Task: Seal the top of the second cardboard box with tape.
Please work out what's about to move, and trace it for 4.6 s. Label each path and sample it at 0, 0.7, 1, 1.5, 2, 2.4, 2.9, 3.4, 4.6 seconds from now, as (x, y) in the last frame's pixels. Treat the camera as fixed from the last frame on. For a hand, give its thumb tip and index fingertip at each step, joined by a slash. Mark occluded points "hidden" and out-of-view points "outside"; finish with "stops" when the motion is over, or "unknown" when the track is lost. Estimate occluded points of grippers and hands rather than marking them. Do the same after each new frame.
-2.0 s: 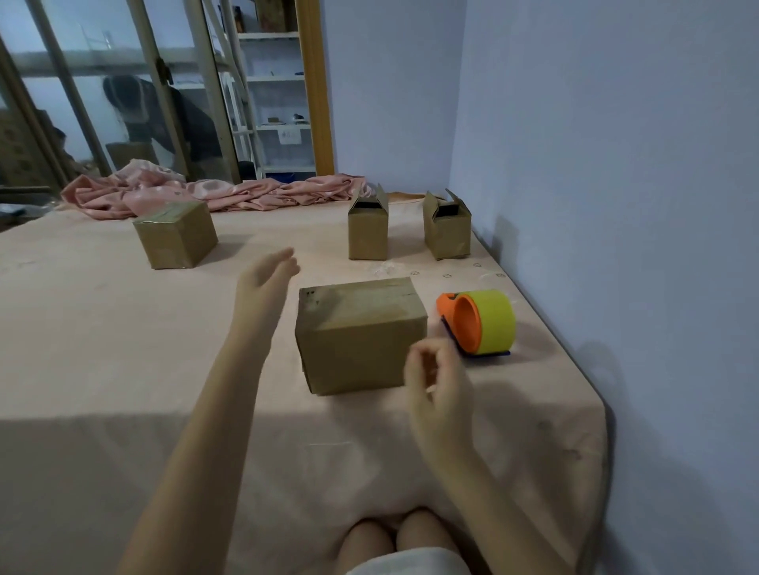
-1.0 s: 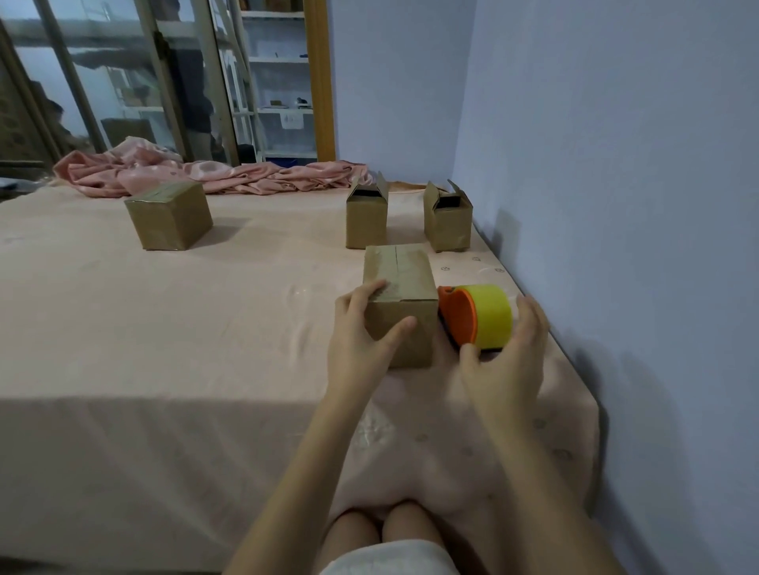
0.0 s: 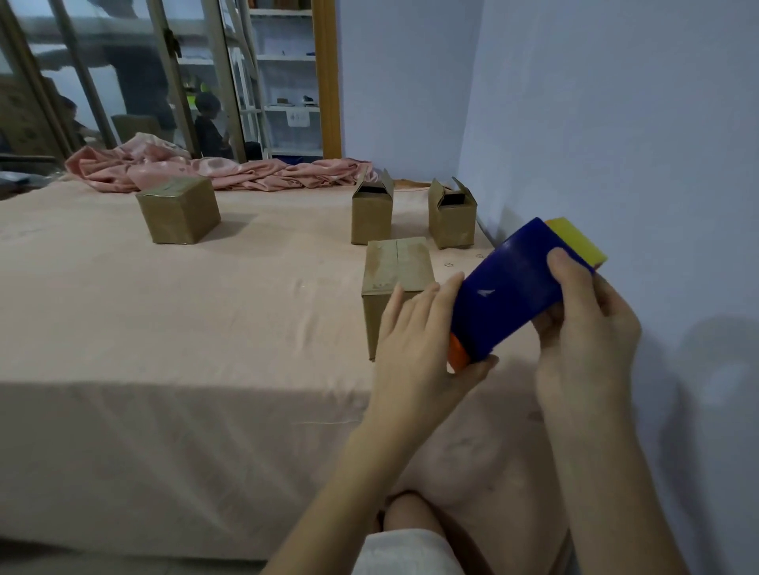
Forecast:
closed brown cardboard box: (395, 285) (395, 285) (395, 285) (395, 285) (395, 285) (395, 285) (395, 285) (395, 285) (389, 299)
blue and orange tape dispenser: (522, 288) (513, 293) (505, 295) (496, 293) (475, 270) (476, 236) (443, 226) (441, 224) (452, 235)
left hand: (498, 356)/(457, 272) (423, 297)/(440, 304) (421, 294)/(436, 302) (406, 282)/(418, 303) (384, 275)/(386, 299) (342, 258)/(351, 289) (342, 277)/(353, 302) (359, 289)/(361, 334) (393, 313)/(368, 298)
right hand: (555, 252)/(563, 246) (527, 276)/(533, 265) (522, 280)/(522, 270) (509, 273)/(518, 270) (485, 243)/(511, 257) (457, 207)/(501, 203) (390, 215)/(431, 197) (389, 212)/(429, 185) (413, 216)/(457, 197)

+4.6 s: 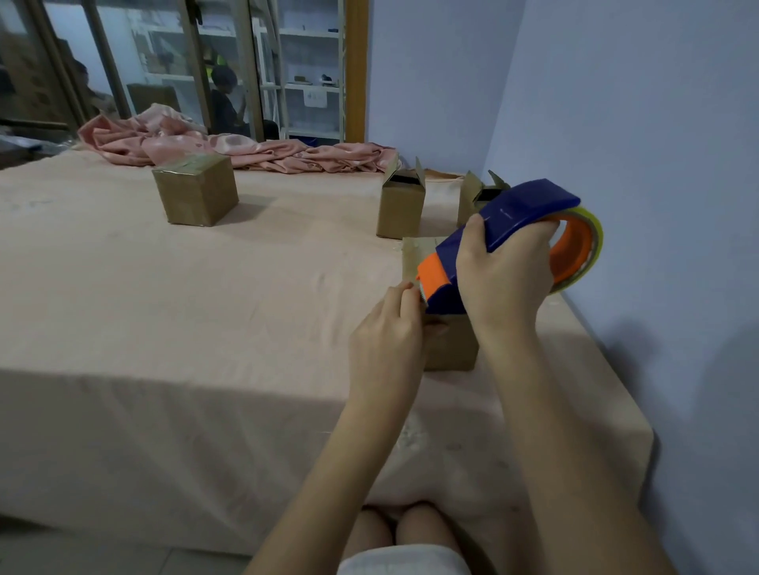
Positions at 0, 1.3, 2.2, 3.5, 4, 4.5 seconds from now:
closed brown cardboard box: (439, 311) (447, 301) (454, 300) (432, 294) stops
blue and orange tape dispenser: (512, 241) (552, 236) (590, 264) (591, 261) (554, 275) (555, 245)
left hand: (435, 323)/(408, 304) (440, 332)/(435, 295) (440, 347)/(440, 299) (457, 317)/(451, 278) (446, 329)/(448, 289) (455, 319)/(454, 296)
right hand: (469, 216)/(522, 198) (496, 213)/(547, 189) (563, 232)/(609, 226) (558, 226)/(597, 222) (510, 252)/(534, 247) (515, 276)/(527, 264)

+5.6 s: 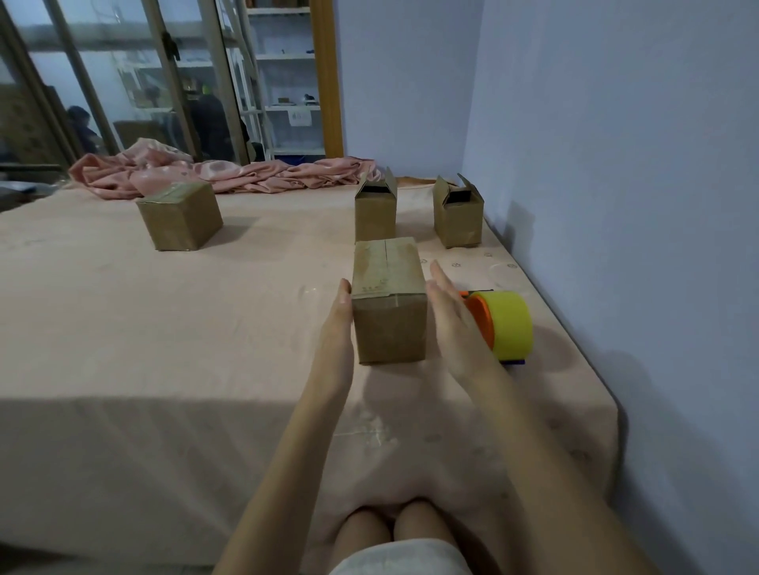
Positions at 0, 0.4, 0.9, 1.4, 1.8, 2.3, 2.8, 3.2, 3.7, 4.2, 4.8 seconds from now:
closed brown cardboard box: (389, 300) (394, 301) (394, 308) (389, 307) (391, 308) (391, 307) (391, 308) (392, 308) (383, 308) (371, 274) (416, 301)
left hand: (350, 288)/(354, 277) (358, 286)/(361, 273) (364, 322)/(354, 288) (352, 317)/(350, 291) (361, 313)/(353, 292) (380, 295)/(359, 289) (387, 307)/(354, 285) (367, 309)/(355, 291) (326, 319)/(298, 295) (346, 301)/(331, 280) (376, 243)/(387, 261)
right hand: (425, 281)/(430, 256) (442, 286)/(414, 269) (432, 317)/(434, 285) (428, 309)/(430, 283) (417, 309)/(430, 284) (420, 298)/(427, 280) (398, 304)/(431, 279) (423, 302)/(434, 283) (461, 234)/(442, 228) (437, 231)/(422, 231) (380, 401)/(391, 344)

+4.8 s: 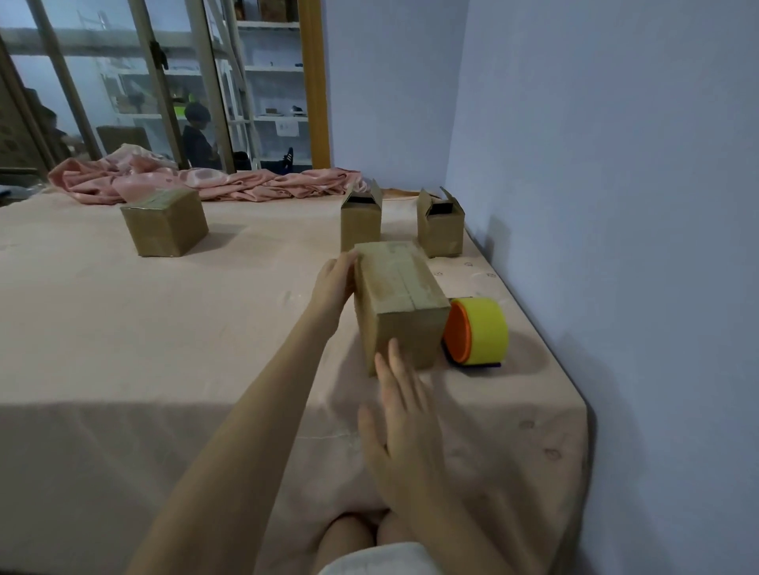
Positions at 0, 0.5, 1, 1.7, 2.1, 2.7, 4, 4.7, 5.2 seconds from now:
closed brown cardboard box: (398, 307) (396, 316) (397, 315) (382, 313) stops
blue and orange tape dispenser: (473, 332) (473, 332) (505, 307) (508, 287) (492, 291) (473, 284) (437, 238) (423, 243) (429, 247)
left hand: (361, 251)/(370, 268) (386, 295)/(371, 251) (397, 332)/(398, 290) (445, 298)/(434, 274) (398, 295)/(417, 319) (372, 294)/(379, 321) (323, 285)/(339, 310) (346, 305)/(355, 328) (350, 322)/(360, 350)
right hand: (362, 401)/(373, 347) (473, 371)/(497, 325) (475, 337)/(488, 324) (506, 262)/(523, 245) (513, 265)/(522, 256) (490, 253)/(517, 262) (397, 206)/(431, 196) (374, 226)/(405, 212) (387, 225)/(420, 210)

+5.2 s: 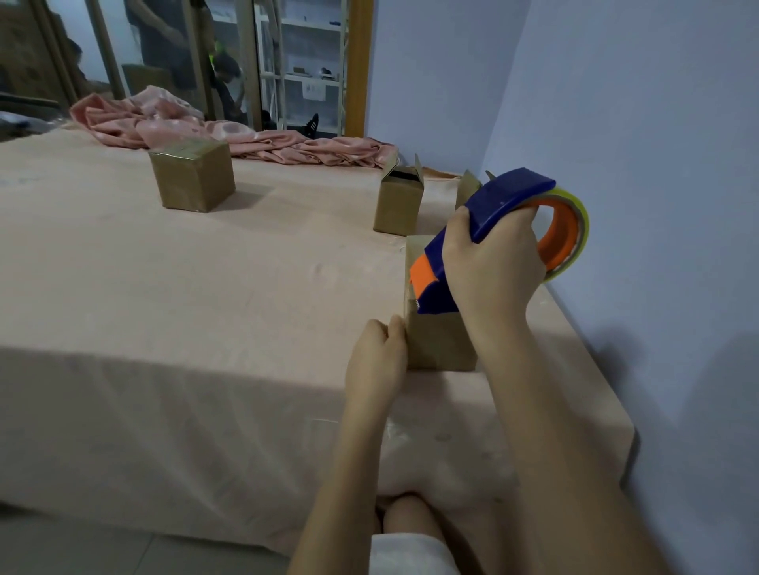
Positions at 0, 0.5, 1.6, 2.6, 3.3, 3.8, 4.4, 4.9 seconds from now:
closed brown cardboard box: (439, 313) (442, 312) (453, 306) (457, 296) (456, 295) (465, 296) stops
blue and orange tape dispenser: (503, 237) (505, 242) (531, 259) (564, 238) (615, 257) (614, 284) (621, 266) (560, 280)
left hand: (393, 307)/(399, 338) (444, 337)/(404, 284) (438, 306)/(413, 310) (455, 333)/(449, 284) (438, 327)/(443, 298) (463, 314)/(450, 299) (453, 313)/(445, 300) (465, 289)/(455, 282)
right hand: (458, 206)/(496, 193) (464, 211)/(504, 196) (523, 217)/(544, 221) (518, 204)/(557, 192) (573, 227)/(574, 235) (594, 247)/(612, 255) (596, 220)/(596, 247) (517, 304)/(537, 290)

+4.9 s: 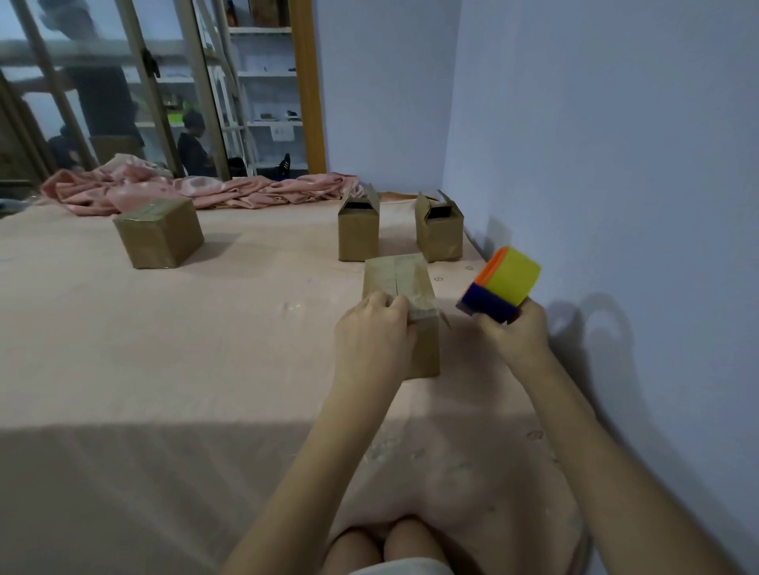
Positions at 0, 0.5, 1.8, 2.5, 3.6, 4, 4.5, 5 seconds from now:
closed brown cardboard box: (402, 314) (403, 315) (387, 323) (388, 327) (386, 326) (390, 323) stops
blue and orange tape dispenser: (500, 286) (494, 333) (494, 345) stops
left hand: (409, 308)/(401, 302) (409, 314)/(402, 303) (337, 337)/(349, 309) (350, 338)/(351, 322) (337, 335)/(355, 321) (379, 322)/(356, 318) (388, 320)/(360, 309) (352, 313)/(357, 314)
right hand: (469, 313)/(483, 297) (496, 374)/(493, 313) (433, 324)/(422, 299) (426, 332)/(428, 319) (425, 353)/(429, 327) (412, 316)/(417, 300) (403, 320)/(434, 290) (433, 312)/(431, 297)

